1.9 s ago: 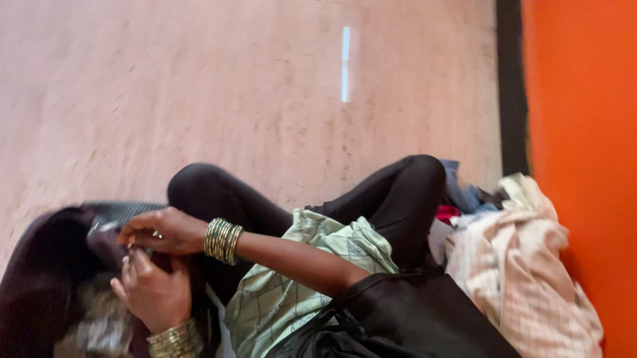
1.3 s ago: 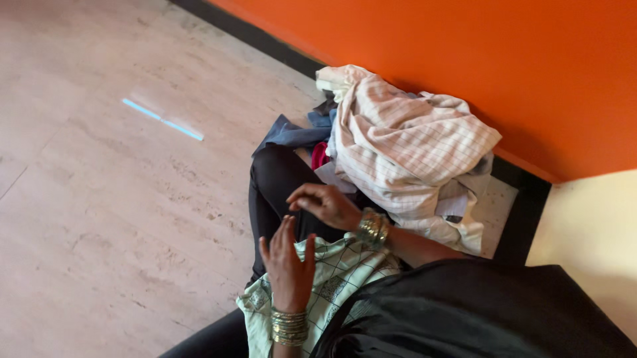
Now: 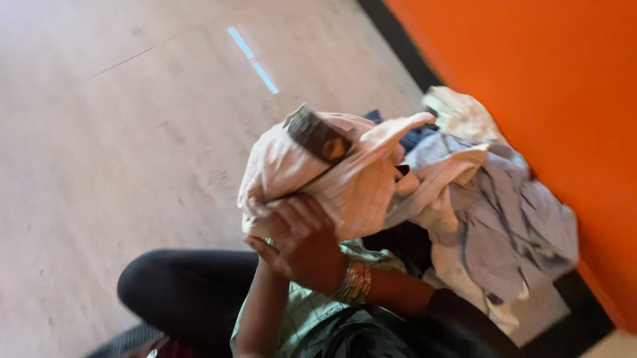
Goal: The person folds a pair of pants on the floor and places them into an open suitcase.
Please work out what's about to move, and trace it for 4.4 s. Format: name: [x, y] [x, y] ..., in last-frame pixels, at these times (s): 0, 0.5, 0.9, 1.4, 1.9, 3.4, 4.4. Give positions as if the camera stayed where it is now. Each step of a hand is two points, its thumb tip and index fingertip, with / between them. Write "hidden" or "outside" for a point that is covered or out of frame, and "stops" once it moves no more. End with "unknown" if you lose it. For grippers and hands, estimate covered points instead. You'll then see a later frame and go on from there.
pale pink checked pants: [333, 179] [312, 181] [293, 183] [219, 171] [226, 160] [209, 190] [215, 185]
left hand: [283, 187]/[302, 179] [245, 188]/[228, 173] [239, 209]/[235, 196] [131, 227]/[114, 226] [207, 224]/[194, 202] [123, 236]/[127, 238] [142, 213]/[128, 188]
right hand: [249, 242]/[257, 205] [332, 205]/[335, 184] [355, 168]/[364, 164] [292, 133]/[304, 101] [266, 190]/[256, 181] [272, 124]/[259, 126] [262, 149]/[262, 138]

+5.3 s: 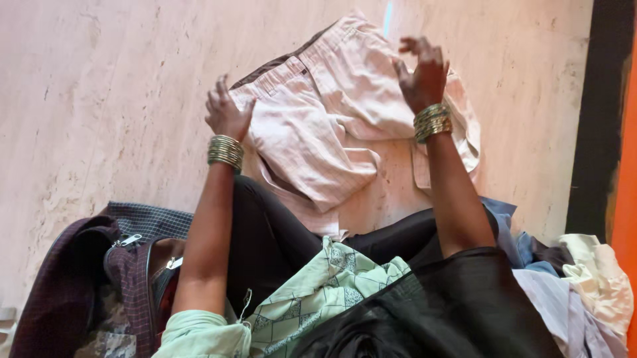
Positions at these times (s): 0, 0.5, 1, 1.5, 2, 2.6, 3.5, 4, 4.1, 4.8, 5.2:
pale pink checked pants: [333, 119] [340, 114] [335, 104] [304, 94] [309, 101] [317, 99] [316, 99] [305, 96] [304, 99] [316, 101] [315, 103]
left hand: [255, 102]/[224, 77] [303, 95]/[316, 80] [320, 92]/[324, 75] [271, 73]/[268, 56] [268, 76]/[265, 60] [281, 83]/[272, 66] [262, 89]/[244, 77] [235, 94]/[214, 89] [246, 95]/[224, 91] [330, 156]/[328, 154] [340, 159]/[329, 154]
right hand: [396, 60]/[405, 43] [364, 153]/[377, 145] [349, 171]/[353, 162] [302, 217]/[311, 212] [428, 175]/[434, 172] [385, 161]/[381, 149] [395, 123]/[424, 114] [391, 145]/[410, 111] [406, 133]/[414, 125] [506, 112]/[516, 117] [468, 169]/[482, 158]

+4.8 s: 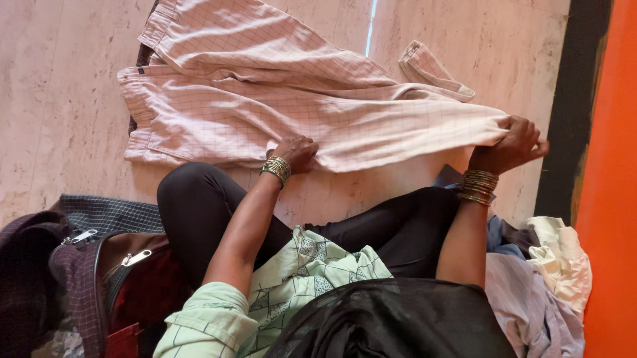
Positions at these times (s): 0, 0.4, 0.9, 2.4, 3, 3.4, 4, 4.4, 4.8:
pale pink checked pants: [294, 97] [294, 97] [304, 101] [306, 89] [306, 86] [302, 86] [300, 85] [302, 86] [304, 89]
left hand: [310, 154]/[308, 153] [320, 158]/[309, 152] [286, 51]/[298, 33] [235, 81]/[210, 65] [219, 73]/[187, 60] [210, 62]/[178, 49] [199, 67]/[172, 56] [195, 115]/[169, 118] [167, 113]/[147, 145]
right hand: [488, 111]/[497, 117] [449, 165]/[463, 154] [449, 97]/[469, 102] [418, 129]/[432, 124] [514, 121]/[519, 120] [455, 141]/[479, 130] [455, 163]/[486, 145] [345, 154]/[356, 127] [326, 174]/[332, 157]

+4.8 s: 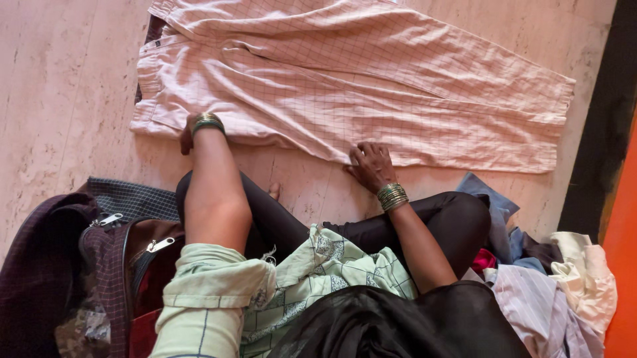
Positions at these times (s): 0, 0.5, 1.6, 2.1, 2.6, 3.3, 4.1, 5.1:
pale pink checked pants: [328, 82] [316, 95] [304, 89] [316, 88] [316, 88] [316, 88] [313, 90] [313, 92]
blue garment: [495, 211] [495, 211] [495, 211] [510, 202] [526, 232] [502, 251] stops
left hand: [186, 103]/[166, 136] [171, 94]/[124, 116] [278, 100]/[255, 83] [277, 100]/[255, 83] [276, 98]/[255, 81] [277, 99]/[256, 82] [277, 98]/[257, 81] [300, 103]/[290, 80]
right hand: [347, 171]/[354, 154] [340, 177]/[353, 177] [429, 116]/[447, 108] [504, 150]/[516, 167] [479, 203]/[479, 196] [483, 154]/[495, 133] [506, 187]/[507, 184] [375, 128]/[401, 110]

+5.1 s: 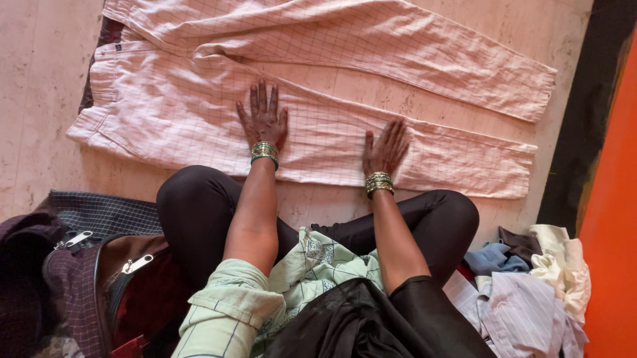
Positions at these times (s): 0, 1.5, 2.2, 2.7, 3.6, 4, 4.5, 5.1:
pale pink checked pants: [299, 97] [297, 88] [288, 76] [291, 80] stops
left hand: [285, 108]/[274, 84] [267, 87]/[258, 69] [268, 47]/[257, 23] [288, 65]/[254, 12] outside [285, 28]/outside [359, 60]/[360, 34] [351, 58]/[351, 29]
right hand: [362, 135]/[388, 117] [360, 73]/[361, 65] [336, 72]/[346, 51] [365, 48]/[397, 39] [306, 43]/[334, 15] [383, 48]/[408, 32] [360, 59]/[372, 34] [469, 66]/[500, 57]

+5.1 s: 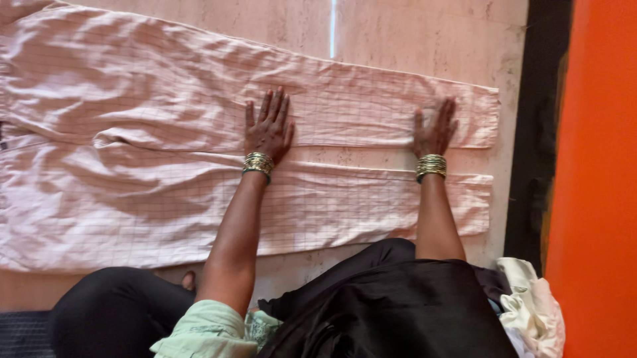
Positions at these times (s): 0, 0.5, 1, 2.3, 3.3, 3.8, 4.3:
pale pink checked pants: [219, 151] [219, 151] [219, 151] [219, 151] [219, 151] [219, 151] [263, 167]
left hand: [291, 122]/[285, 93] [287, 123]/[281, 93] [266, 113]/[263, 87] [91, 124]/[54, 117] [177, 230]/[140, 234] [166, 240]/[159, 243] [102, 247]/[104, 251]
right hand: [418, 110]/[449, 96] [449, 109]/[477, 103] [282, 112]/[301, 86] [361, 135]/[386, 118] [363, 206]/[393, 202] [359, 227]/[382, 221] [377, 208]/[397, 222]

